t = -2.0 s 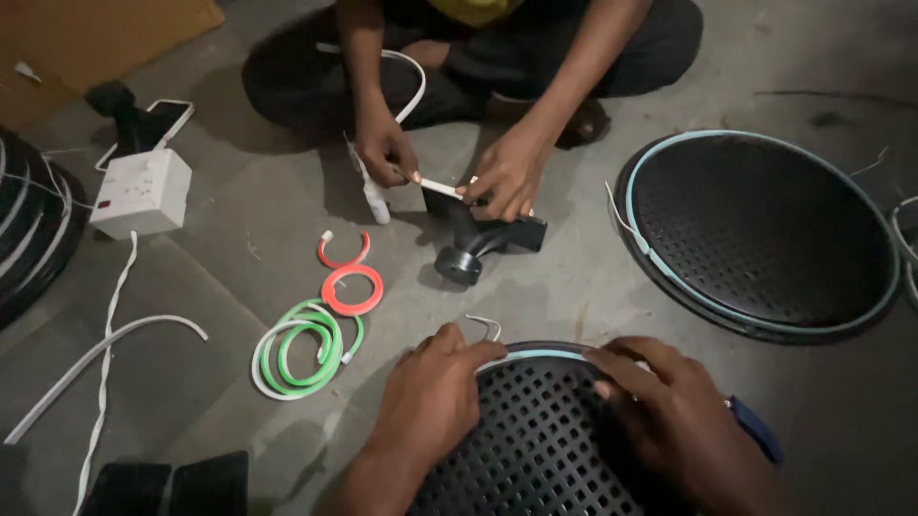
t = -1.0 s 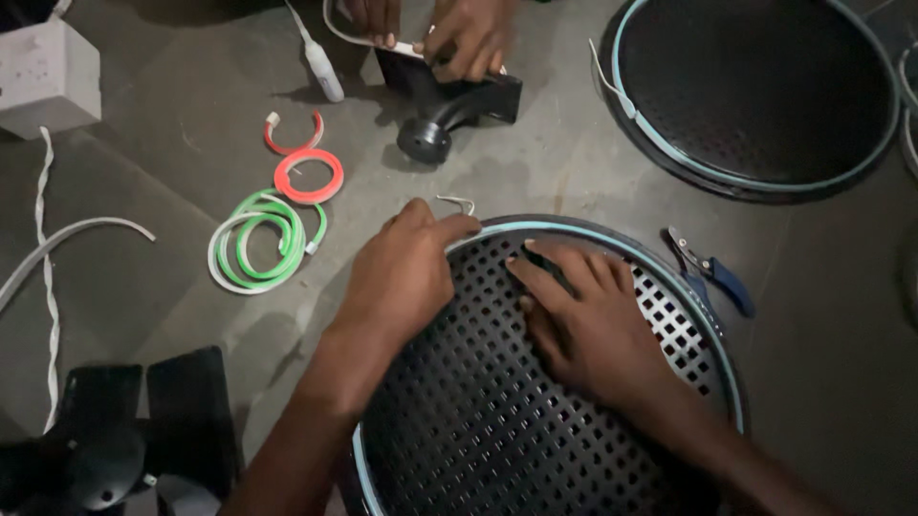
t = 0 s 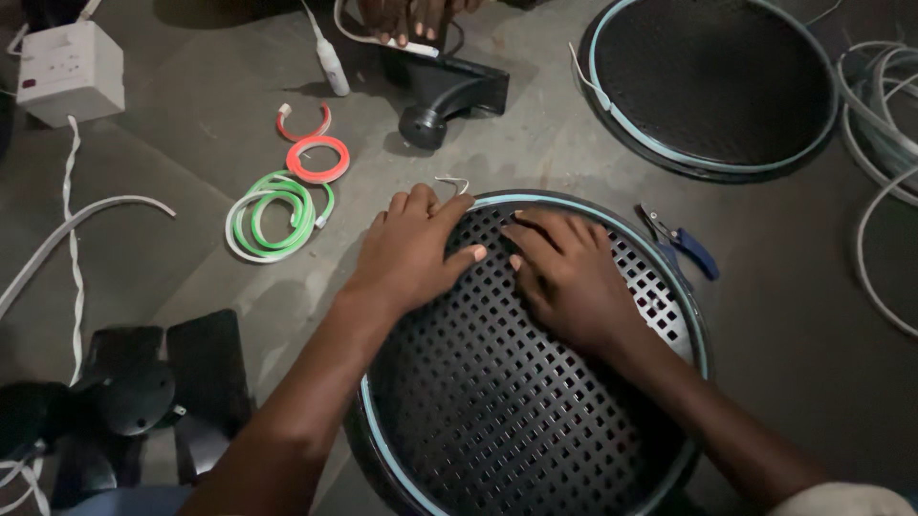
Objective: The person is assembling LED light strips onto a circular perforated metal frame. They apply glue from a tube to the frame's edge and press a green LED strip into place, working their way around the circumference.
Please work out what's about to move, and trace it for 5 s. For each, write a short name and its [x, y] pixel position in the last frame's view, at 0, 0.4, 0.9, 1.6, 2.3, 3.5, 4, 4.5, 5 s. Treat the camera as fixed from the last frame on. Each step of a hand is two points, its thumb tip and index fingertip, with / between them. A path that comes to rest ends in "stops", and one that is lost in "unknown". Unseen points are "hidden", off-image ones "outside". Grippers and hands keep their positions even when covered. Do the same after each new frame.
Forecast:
round black perforated grille with light blue LED strip: [528, 361] [526, 364] [521, 376] [499, 378] [485, 381] [481, 381] [481, 392] [465, 384] [470, 368]
left hand: [479, 257]/[468, 201] [486, 274]/[453, 204] [493, 289]/[460, 212] [435, 244]/[479, 220] [424, 234]/[468, 220] [426, 239]/[473, 225] [431, 245]/[475, 226] [441, 244]/[478, 222] [458, 238]/[491, 220]
right hand: [517, 267]/[509, 229] [575, 234]/[599, 200] [577, 248]/[606, 244] [571, 261]/[579, 229] [575, 268]/[547, 240] [582, 269]/[551, 246] [587, 253]/[556, 254] [593, 271]/[563, 244] [608, 271]/[581, 243]

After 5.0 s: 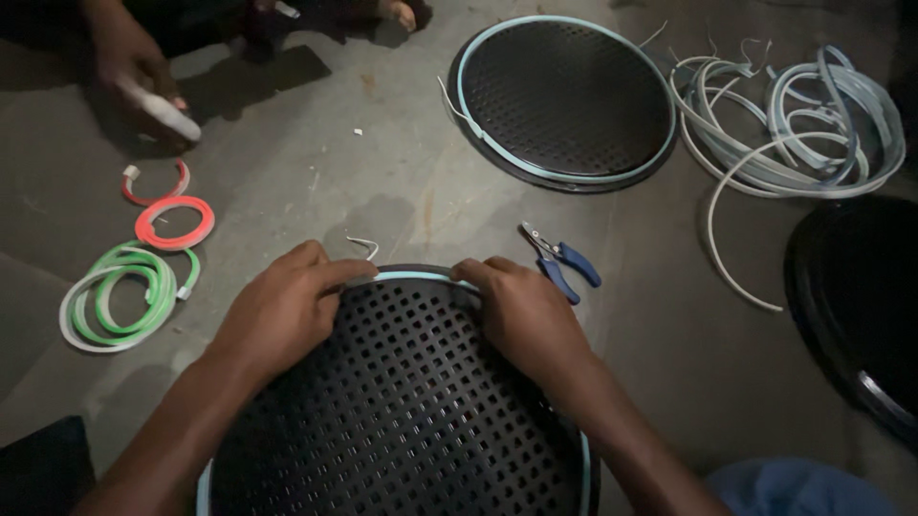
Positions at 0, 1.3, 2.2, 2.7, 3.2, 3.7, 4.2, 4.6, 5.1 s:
white glue bottle with long nozzle: [166, 115] [166, 115] [473, 211] [502, 260] [459, 270] [440, 266] [436, 263] [438, 260] [490, 255]
left hand: [334, 295]/[368, 270] [330, 291]/[364, 267] [310, 292]/[351, 270] [317, 291]/[351, 269] [313, 289]/[352, 271] [316, 292]/[353, 272] stops
right hand: [488, 302]/[457, 279] [462, 282]/[456, 256] [441, 235]/[441, 203] [501, 279]/[493, 249] [461, 287]/[446, 262] [454, 279]/[433, 259] [449, 274]/[430, 256] [450, 270]/[430, 249] [500, 272]/[487, 247]

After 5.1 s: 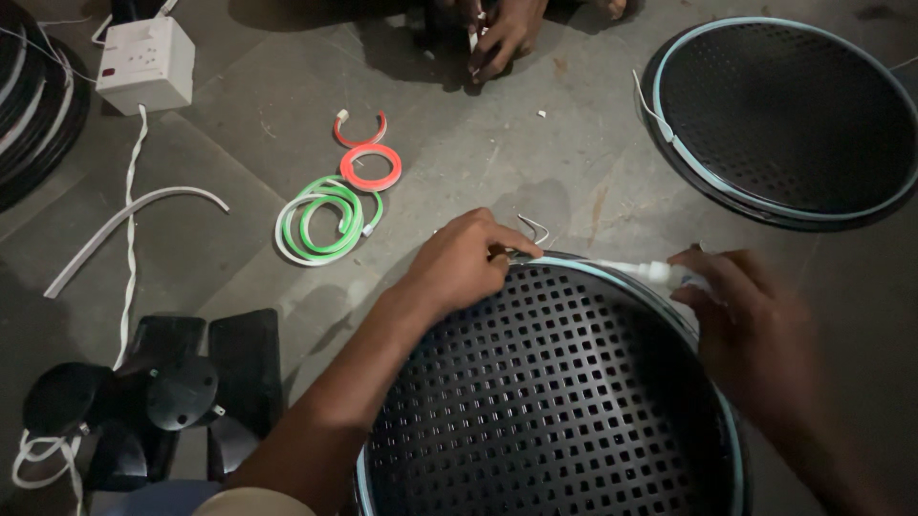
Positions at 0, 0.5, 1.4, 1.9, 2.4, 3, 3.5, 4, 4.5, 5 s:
white glue bottle with long nozzle: [671, 275] [725, 272] [757, 278] [753, 283] [740, 291] [727, 290] [732, 296] [730, 295] [789, 285] [840, 268]
left hand: [497, 263]/[536, 251] [496, 261]/[540, 250] [518, 257]/[543, 246] [542, 285]/[594, 264] [543, 286]/[592, 263] [548, 285]/[601, 266] [548, 290]/[600, 267] [549, 289]/[600, 267] [549, 292]/[601, 266] [556, 288]/[607, 262]
right hand: [686, 296]/[676, 266] [730, 294]/[725, 267] [757, 292]/[753, 271] [751, 298]/[746, 273] [744, 304]/[737, 278] [734, 313]/[728, 275] [734, 312]/[729, 277] [735, 311]/[726, 282] [797, 304]/[794, 274] [829, 277]/[833, 253]

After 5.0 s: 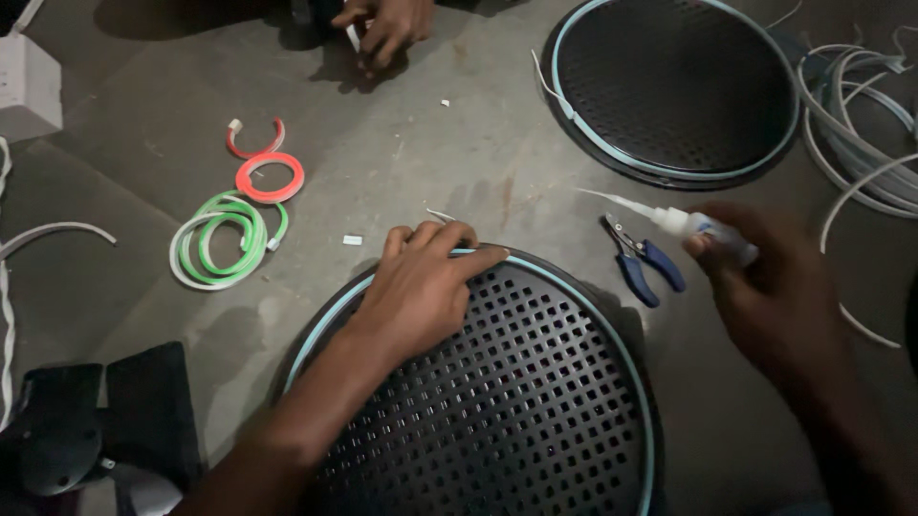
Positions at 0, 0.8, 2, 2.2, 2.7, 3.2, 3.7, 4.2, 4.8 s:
round black perforated grille with light blue LED strip: [466, 401] [469, 400] [467, 404] [467, 406] [464, 408] [467, 405] [462, 385] [458, 366] [586, 241]
white glue bottle with long nozzle: [703, 232] [702, 231] [739, 278] [762, 350] [789, 341] [725, 346] stops
left hand: [453, 286]/[500, 252] [465, 295]/[504, 255] [544, 330]/[564, 282] [546, 330]/[574, 282] [526, 293]/[522, 230] [402, 340]/[347, 297] [394, 348]/[341, 295] [392, 351]/[342, 298] [297, 175]/[196, 100]
right hand: [693, 242]/[698, 218] [690, 243]/[696, 224] [730, 295]/[741, 263] [757, 370]/[766, 339] [777, 352]/[792, 330] [727, 357]/[743, 332] [722, 363]/[745, 355] [695, 364]/[704, 355] [797, 252]/[803, 250]

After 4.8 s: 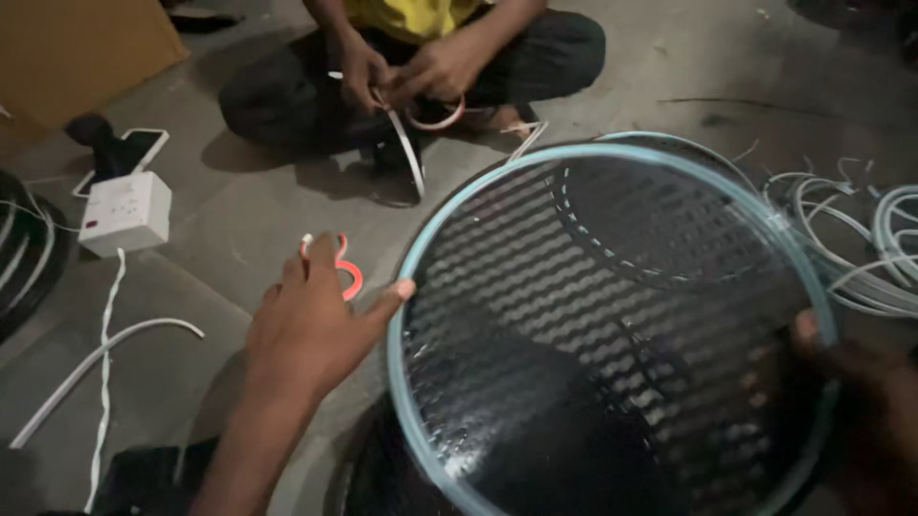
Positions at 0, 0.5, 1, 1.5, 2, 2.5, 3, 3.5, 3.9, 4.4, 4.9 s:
round black perforated grille with light blue LED strip: [610, 337] [725, 224] [666, 213] stops
long green and white LED strip: [839, 272] [853, 268] [866, 264] outside outside [751, 244] [540, 367] [431, 391] [460, 386] outside outside
left hand: [402, 294]/[330, 240] [428, 339]/[378, 322] [439, 348]/[393, 336] [440, 362]/[400, 339] [554, 389]/[532, 388] [450, 301]/[510, 352] [429, 311]/[436, 318] [386, 206]/[374, 206] [602, 478]/[567, 425] [454, 420]/[416, 389] [470, 450]/[393, 377]
right hand: [792, 349]/[799, 347] [764, 271]/[792, 279] [776, 289]/[811, 302] outside outside [873, 265]/[846, 240] [698, 501]/[659, 498] outside [611, 390]/[578, 404] [632, 400]/[650, 415] [610, 400]/[622, 392]

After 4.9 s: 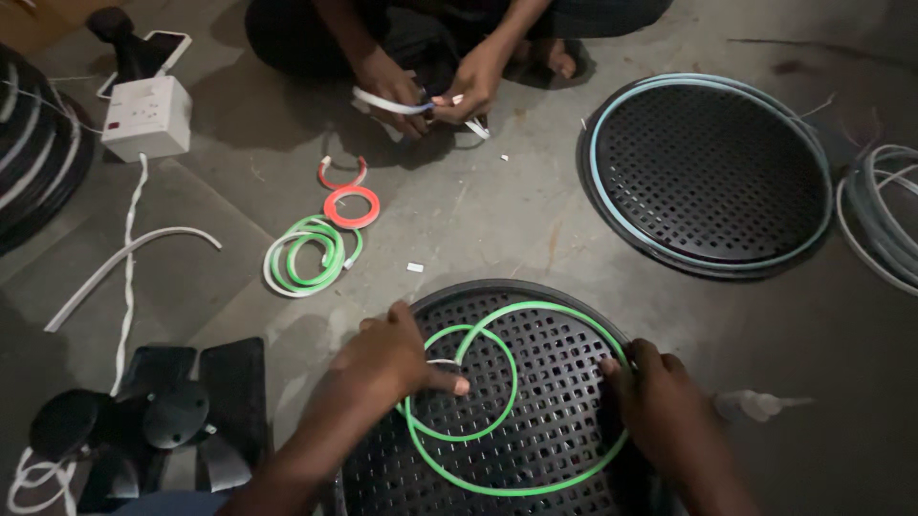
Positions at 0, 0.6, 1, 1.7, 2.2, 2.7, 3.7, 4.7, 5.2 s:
long green and white LED strip: [516, 490] [556, 479] [493, 437] [502, 514] [407, 495] [660, 458] [654, 427] stops
left hand: [464, 392]/[395, 313] [490, 338]/[473, 273] [342, 378]/[333, 361] [493, 377]/[449, 302] [488, 377]/[444, 294] [506, 283]/[501, 265] [520, 267]/[528, 269] stops
right hand: [614, 361]/[628, 354] [677, 384]/[690, 374] [692, 384]/[711, 378] [655, 344]/[665, 335] [666, 350]/[664, 336] [628, 308]/[612, 293] [614, 300]/[593, 280] [613, 298]/[593, 281] [609, 294]/[596, 266]

